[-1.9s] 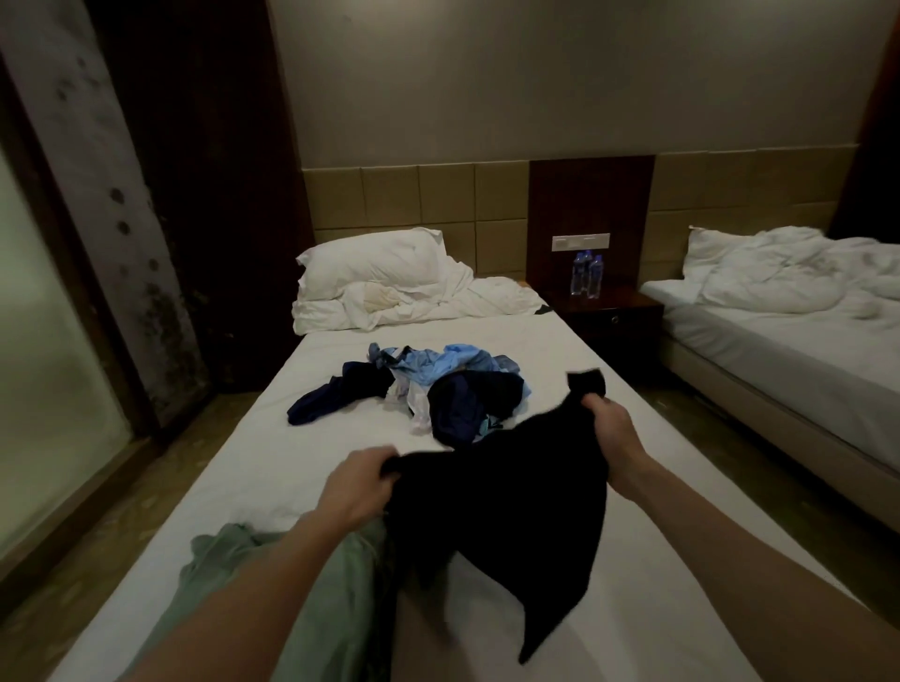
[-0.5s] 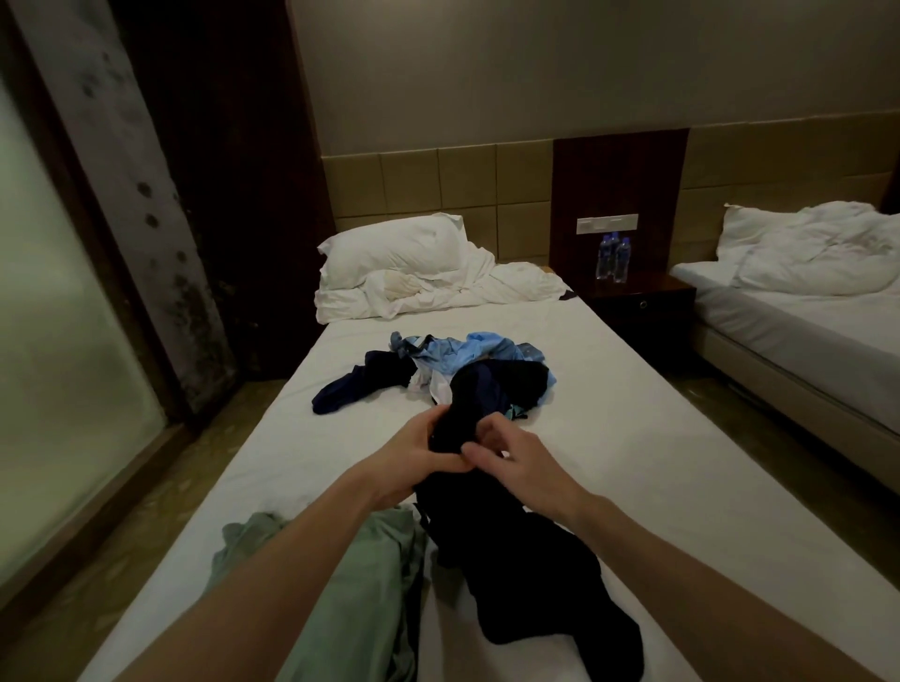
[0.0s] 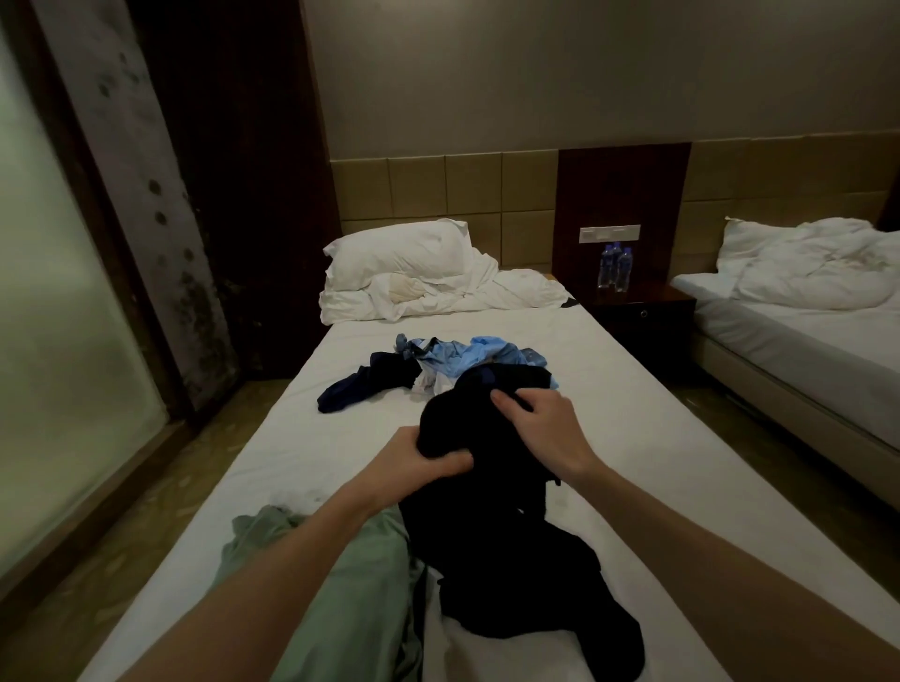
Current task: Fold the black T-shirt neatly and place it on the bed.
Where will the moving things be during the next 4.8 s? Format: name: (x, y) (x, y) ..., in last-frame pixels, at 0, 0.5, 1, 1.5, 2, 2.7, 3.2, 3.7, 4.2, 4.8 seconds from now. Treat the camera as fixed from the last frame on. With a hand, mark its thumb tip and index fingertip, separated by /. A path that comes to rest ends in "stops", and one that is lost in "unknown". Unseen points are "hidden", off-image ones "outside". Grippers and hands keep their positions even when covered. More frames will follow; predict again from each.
black T-shirt with white print: (499, 527) (472, 513) (492, 507) (459, 532) (509, 522) (512, 555) (570, 514) (535, 459) (520, 532) (529, 550)
left hand: (469, 451)/(466, 445) (391, 427)/(413, 407) (398, 447)/(401, 456) (431, 394)/(431, 409) (368, 457)/(369, 461) (294, 306)/(315, 319) (312, 142)/(312, 188) (428, 334)/(427, 352) (451, 439)/(450, 452) (430, 491)/(399, 494)
right hand: (491, 390)/(519, 423) (525, 389)/(563, 402) (580, 360)/(585, 351) (480, 491)/(488, 498) (579, 382)/(580, 374) (765, 281)/(747, 278) (879, 126)/(850, 157) (613, 309)/(614, 326) (558, 430)/(566, 439) (606, 497)/(626, 489)

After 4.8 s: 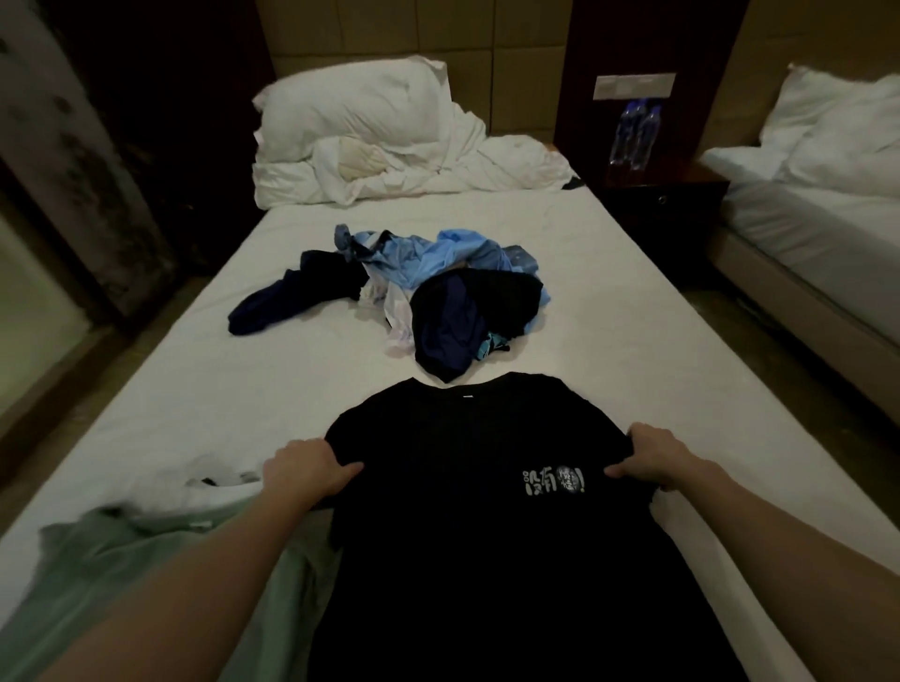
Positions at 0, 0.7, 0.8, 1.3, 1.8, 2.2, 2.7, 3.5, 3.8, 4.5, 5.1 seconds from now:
black T-shirt with white print: (492, 541) (513, 546) (517, 540) (476, 598) outside outside outside (485, 596) (477, 519) (483, 502) (492, 528)
left hand: (361, 461)/(320, 462) (435, 390)/(432, 386) (466, 402)/(458, 385) (414, 567)/(401, 506) outside outside outside (394, 557)/(416, 544) (378, 432)/(385, 429) (400, 394)/(398, 398) (302, 426)/(314, 426)
right hand: (604, 468)/(631, 456) (640, 422)/(641, 407) (608, 416)/(610, 406) (484, 537)/(494, 478) outside outside outside (568, 551)/(583, 542) (542, 395)/(546, 406) (516, 386)/(526, 389) (634, 405)/(627, 410)

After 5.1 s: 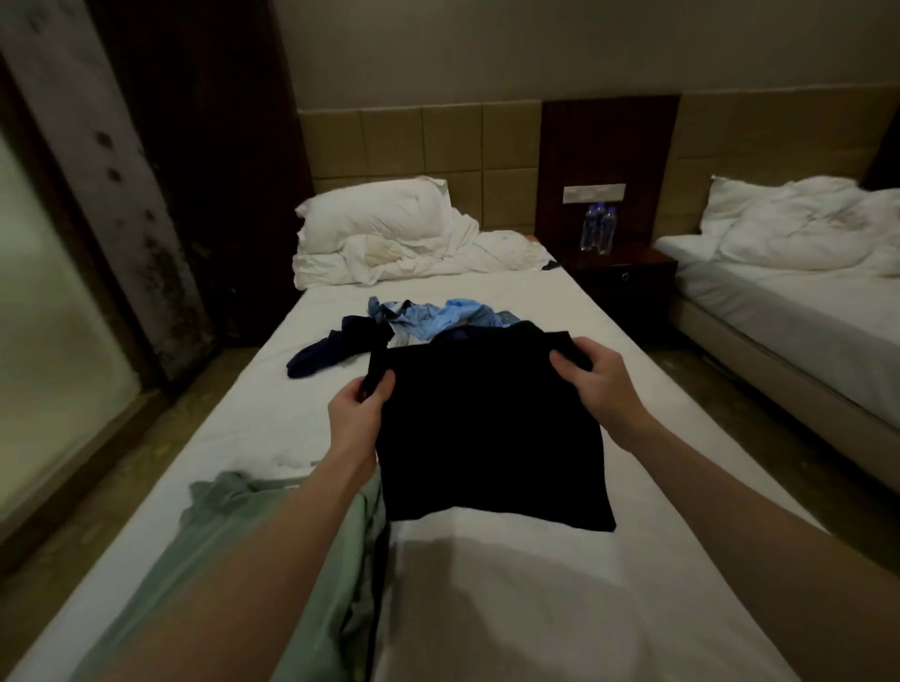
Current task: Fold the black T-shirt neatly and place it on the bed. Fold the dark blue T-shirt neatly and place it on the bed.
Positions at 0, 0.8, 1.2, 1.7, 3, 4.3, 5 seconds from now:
black T-shirt with white print: (489, 429) (286, 517) (302, 560) (316, 597) (248, 531) stops
dark blue T-shirt: (458, 335) (458, 335) (458, 335) (458, 335) (448, 354) (421, 486) (467, 500)
left hand: (392, 375)/(396, 379) (81, 407)/(80, 415) (178, 423)/(156, 407) (304, 491)/(306, 467) (453, 377)/(434, 348) (429, 307)/(446, 341) (469, 458)/(467, 445)
right hand: (552, 355)/(552, 362) (341, 412)/(330, 413) (327, 424)/(361, 394) (353, 462)/(375, 431) (455, 349)/(466, 360) (415, 412)/(429, 383) (493, 337)/(472, 359)

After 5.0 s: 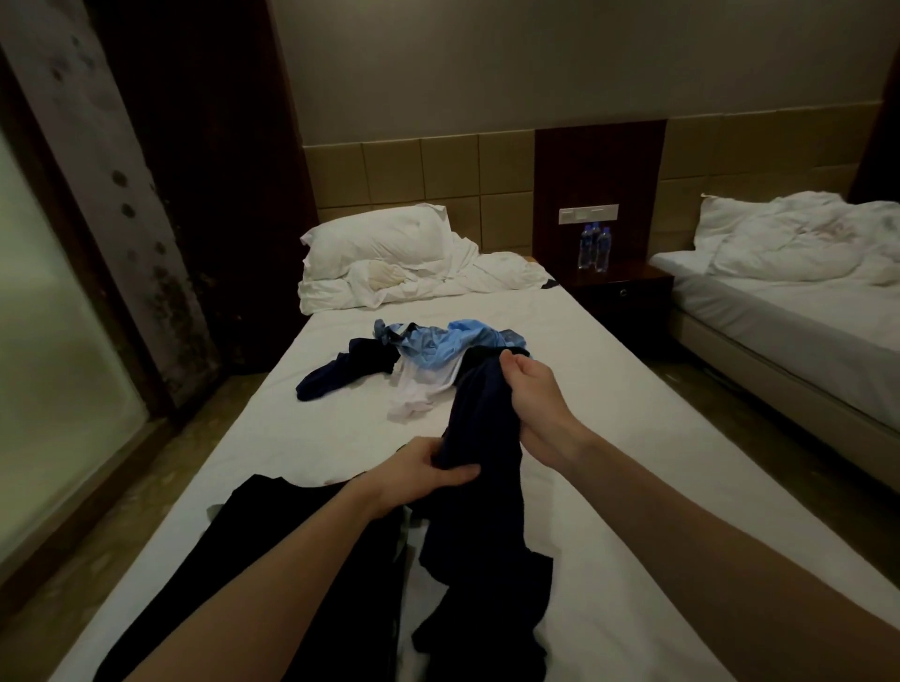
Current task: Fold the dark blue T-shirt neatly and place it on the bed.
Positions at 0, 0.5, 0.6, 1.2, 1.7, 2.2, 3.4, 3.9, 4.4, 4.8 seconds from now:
dark blue T-shirt: (481, 513) (461, 538) (460, 536) (481, 447) (470, 520) (462, 498) (486, 489) (513, 507) (655, 589) (516, 466)
left hand: (483, 470)/(479, 459) (452, 384)/(452, 408) (467, 398)/(467, 399) (406, 434)/(415, 436) (444, 432)/(473, 409) (424, 434)/(432, 418) (393, 426)/(385, 422) (304, 316)/(317, 337) (209, 41)/(186, 82) (397, 257)/(365, 274)
right hand: (501, 353)/(481, 375) (444, 534)/(453, 480) (467, 504)/(462, 483) (537, 399)/(540, 390) (464, 448)/(453, 382) (489, 385)/(507, 374) (569, 344)/(538, 336) (626, 343)/(605, 317) outside (647, 252)/(649, 246)

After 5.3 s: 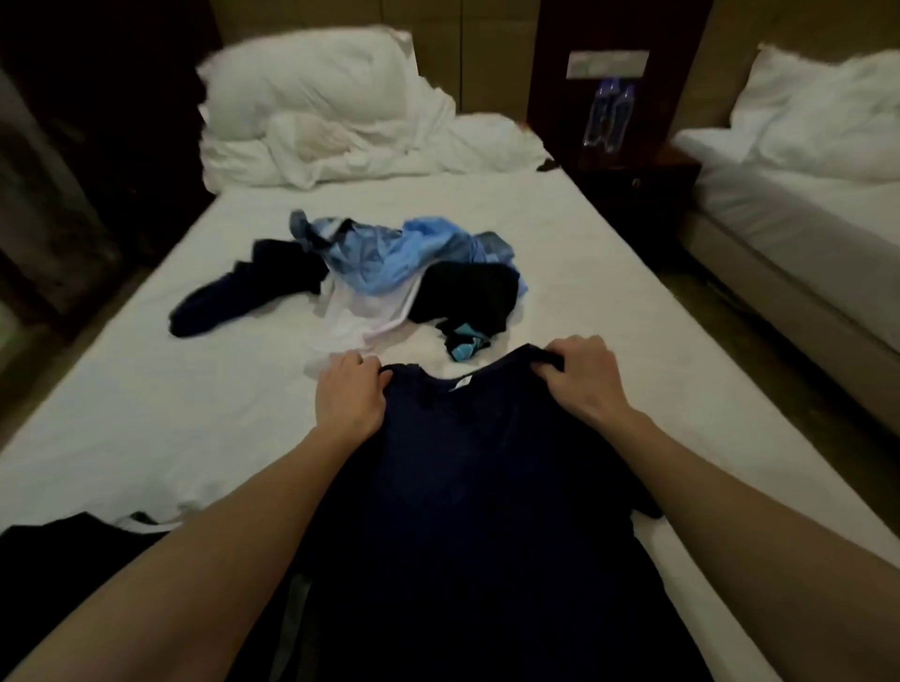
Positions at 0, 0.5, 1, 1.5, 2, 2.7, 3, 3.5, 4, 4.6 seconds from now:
dark blue T-shirt: (471, 527) (477, 535) (491, 569) (454, 570) (492, 615) outside outside outside outside (474, 513)
left hand: (383, 364)/(370, 376) (370, 386)/(352, 399) (314, 465)/(278, 470) (322, 400)/(298, 409) (403, 443)/(402, 433) outside outside outside outside (371, 385)/(383, 405)
right hand: (537, 356)/(543, 357) (536, 394)/(566, 385) (603, 412)/(615, 425) (478, 520)/(492, 454) (570, 551)/(565, 494) outside outside outside outside (537, 394)/(538, 383)

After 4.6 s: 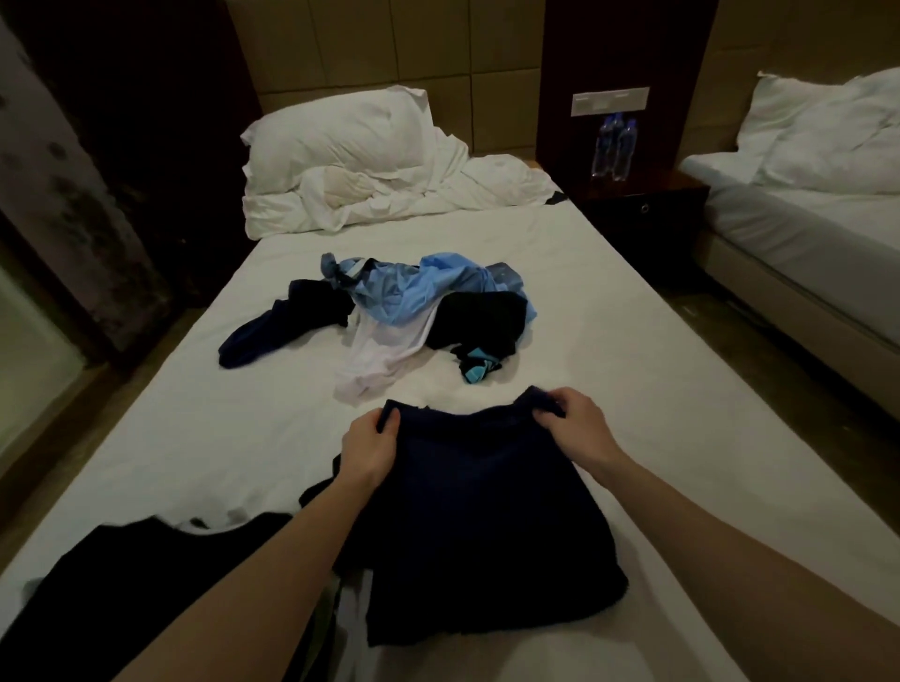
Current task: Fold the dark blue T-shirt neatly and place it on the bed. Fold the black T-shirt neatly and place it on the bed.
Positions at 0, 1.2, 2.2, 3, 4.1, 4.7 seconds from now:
dark blue T-shirt: (485, 520) (460, 487) outside outside (163, 629) (163, 629)
crumpled black T-shirt: (326, 499) (326, 499) (326, 499) (326, 499) (463, 487) (418, 482)
left hand: (392, 406)/(403, 425) (275, 433)/(254, 381) unknown
right hand: (539, 411)/(540, 402) (576, 411)/(586, 402) outside (195, 639)/(232, 552) (488, 433)/(479, 404) (465, 368)/(422, 381)

